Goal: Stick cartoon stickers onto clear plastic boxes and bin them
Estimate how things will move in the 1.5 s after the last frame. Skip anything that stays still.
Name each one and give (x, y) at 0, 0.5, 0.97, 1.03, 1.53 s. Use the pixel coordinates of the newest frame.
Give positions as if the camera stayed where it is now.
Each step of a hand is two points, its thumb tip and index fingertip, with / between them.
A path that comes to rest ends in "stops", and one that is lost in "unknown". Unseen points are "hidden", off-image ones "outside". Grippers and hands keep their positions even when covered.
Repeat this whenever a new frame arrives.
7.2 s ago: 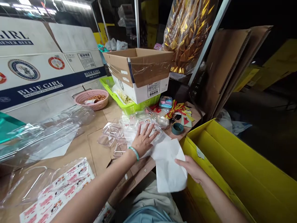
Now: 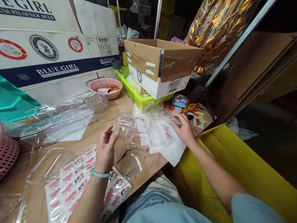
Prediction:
large bunch of stickered clear boxes: (148, 129) (147, 132) (146, 132) (145, 131) (139, 142)
left hand: (118, 132)/(114, 126) (82, 110)/(96, 116) (142, 155)/(148, 140) (140, 152)/(147, 138) (122, 144)/(138, 145)
right hand: (170, 121)/(170, 116) (125, 199)/(119, 182) (158, 148)/(158, 134) (159, 147)/(155, 132) (153, 157)/(146, 134)

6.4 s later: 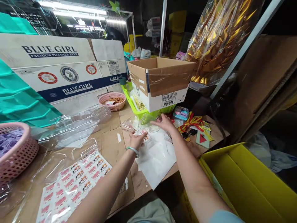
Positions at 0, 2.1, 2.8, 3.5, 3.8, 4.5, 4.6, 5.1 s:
large bunch of stickered clear boxes: (148, 127) outside hidden hidden hidden hidden hidden hidden
small bunch of stickered clear boxes: hidden hidden hidden hidden (113, 136) (131, 120) (131, 121) (124, 130)
right hand: (153, 123)/(161, 115) outside/(12, 185) unknown

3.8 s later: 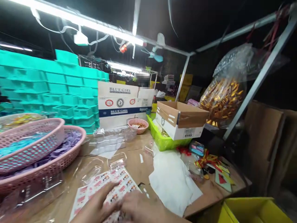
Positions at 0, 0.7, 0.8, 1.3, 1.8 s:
small bunch of stickered clear boxes: (151, 150) (157, 142) (156, 144) (155, 148) (145, 153)
right hand: outside/(115, 214) (192, 172)/(193, 160) (192, 168)/(194, 158) (164, 146)/(161, 147) (154, 145)/(150, 145)

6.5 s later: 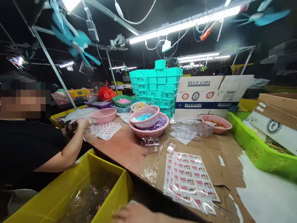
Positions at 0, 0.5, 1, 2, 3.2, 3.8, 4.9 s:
single clear plastic box: (150, 142) (145, 142) (141, 139) (128, 131) hidden hidden hidden
stack of clear plastic boxes: (186, 130) (186, 130) (186, 130) (181, 131) (135, 132) stops
stack of clear plastic boxes: (197, 126) (197, 126) (197, 126) (197, 126) (189, 125) (188, 127) (140, 144)
small clear plastic box: (170, 147) (170, 147) (170, 147) (170, 147) (172, 140) (151, 159) hidden

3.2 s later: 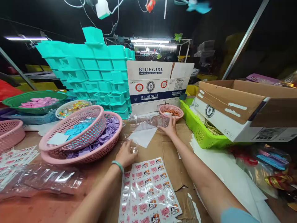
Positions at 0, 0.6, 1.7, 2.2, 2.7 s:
stack of clear plastic boxes: (149, 121) (148, 124) (73, 183) hidden hidden
small clear plastic box: (131, 149) (92, 206) hidden hidden hidden
left hand: (136, 150)/(132, 138) (91, 202)/(69, 191) unknown
right hand: (159, 125)/(170, 114) (160, 126)/(162, 120) (92, 215)/(93, 186) outside unknown

